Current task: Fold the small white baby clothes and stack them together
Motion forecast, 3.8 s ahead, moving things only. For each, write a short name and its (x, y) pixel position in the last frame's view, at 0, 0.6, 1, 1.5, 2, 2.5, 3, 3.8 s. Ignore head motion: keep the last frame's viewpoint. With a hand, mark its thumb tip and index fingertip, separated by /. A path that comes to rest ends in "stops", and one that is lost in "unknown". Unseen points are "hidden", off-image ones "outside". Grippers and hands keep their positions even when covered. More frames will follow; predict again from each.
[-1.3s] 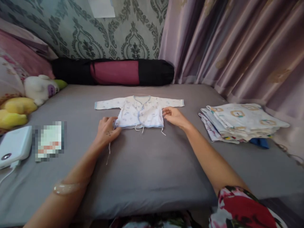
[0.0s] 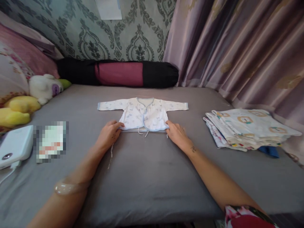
left hand: (120, 129)/(124, 127) (132, 130)/(139, 127) (142, 126)/(144, 127) (137, 121)/(140, 119) (135, 116)/(129, 110) (139, 117)/(133, 110) (143, 121)/(142, 114) (148, 120)/(144, 125)
right hand: (169, 129)/(166, 124) (158, 127)/(151, 124) (151, 130)/(147, 128) (145, 105)/(144, 105) unknown

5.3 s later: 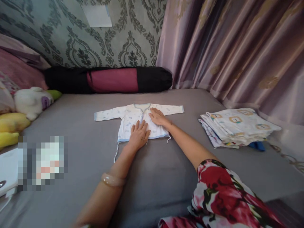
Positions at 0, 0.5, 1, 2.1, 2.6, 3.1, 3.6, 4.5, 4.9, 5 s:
left hand: (149, 131)/(149, 125) (146, 130)/(146, 124) (146, 129)/(147, 124) (152, 131)/(148, 123) (153, 131)/(148, 123) (148, 130)/(146, 122) (144, 128)/(142, 121) (101, 141)/(100, 143) (97, 115)/(97, 115) (105, 112)/(105, 113)
right hand: (150, 114)/(149, 109) (148, 125)/(147, 117) (151, 128)/(146, 129) (151, 103)/(150, 103) (153, 102)/(151, 102) (152, 124)/(152, 117) (152, 126)/(153, 119) (134, 132)/(137, 123) stops

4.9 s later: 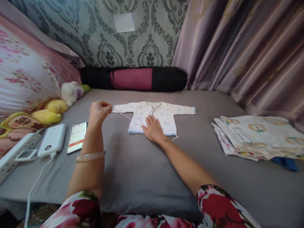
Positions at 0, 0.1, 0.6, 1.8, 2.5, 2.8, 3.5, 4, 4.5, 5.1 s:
left hand: (114, 106)/(114, 106) (121, 105)/(121, 105) (147, 111)/(149, 111) (150, 115)/(154, 112) (161, 123)/(158, 116) (161, 122)/(158, 116) (161, 123)/(158, 116) (161, 123)/(158, 116) (161, 123)/(159, 117) (168, 110)/(167, 108)
right hand: (143, 126)/(147, 118) (143, 126)/(147, 118) (147, 126)/(153, 113) (154, 119)/(149, 115) (169, 103)/(168, 104) (169, 103)/(169, 103) (159, 108)/(165, 105) (179, 101)/(180, 100) (192, 111)/(196, 109) (190, 102)/(190, 100)

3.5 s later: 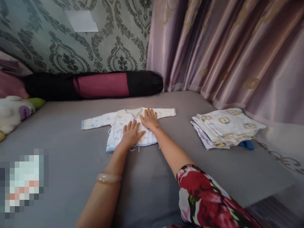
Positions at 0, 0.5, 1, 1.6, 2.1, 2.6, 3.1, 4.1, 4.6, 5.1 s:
left hand: (144, 131)/(140, 124) (144, 131)/(140, 124) (144, 131)/(141, 124) (149, 116)/(148, 113) (154, 116)/(151, 110) (153, 116)/(153, 111) (130, 120)/(129, 117) (130, 123)/(130, 113) (135, 123)/(134, 117) (136, 124)/(133, 118)
right hand: (140, 115)/(146, 110) (159, 105)/(159, 103) (172, 112)/(175, 110) (169, 104)/(169, 103) (170, 102)/(169, 100) (160, 103)/(158, 100) (153, 104)/(151, 104) (132, 120)/(131, 114) (138, 116)/(142, 110) (144, 113)/(147, 108)

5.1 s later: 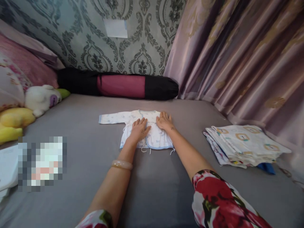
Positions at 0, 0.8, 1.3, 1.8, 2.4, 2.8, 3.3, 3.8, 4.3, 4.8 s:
left hand: (149, 127)/(147, 120) (143, 121)/(144, 120) (116, 117)/(116, 114) (109, 122)/(109, 120) (107, 111)/(102, 109) unknown
right hand: (157, 116)/(161, 112) (146, 113)/(148, 109) (135, 118)/(137, 112) (135, 118)/(137, 112) (128, 117)/(130, 115) (126, 116)/(129, 113) (152, 111)/(147, 113) (150, 116)/(148, 113) (155, 117)/(155, 113) (144, 117)/(142, 113)

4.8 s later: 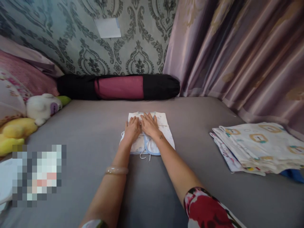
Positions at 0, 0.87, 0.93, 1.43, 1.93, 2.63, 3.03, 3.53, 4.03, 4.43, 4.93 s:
white baby shirt with blue trim: (147, 134) (148, 133) (148, 133) (148, 133) (146, 133) (147, 137) (147, 137) (147, 130) (145, 123) (147, 120) (148, 121)
left hand: (138, 123)/(138, 118) (143, 119)/(140, 118) (143, 119)/(140, 118) (143, 120)/(139, 115) (138, 117)/(134, 113) (124, 147)/(120, 137) (119, 159)/(125, 148) (123, 136)/(125, 135) (126, 119)/(128, 117) (128, 116)/(129, 116) (128, 115)/(128, 116)
right hand: (142, 120)/(141, 116) (146, 120)/(148, 116) (146, 120)/(148, 116) (146, 120)/(149, 115) (148, 119)/(150, 115) (171, 139)/(169, 136) (174, 157)/(167, 146) (170, 136)/(164, 132) (166, 119)/(163, 115) (165, 115)/(163, 114) (166, 115)/(165, 114)

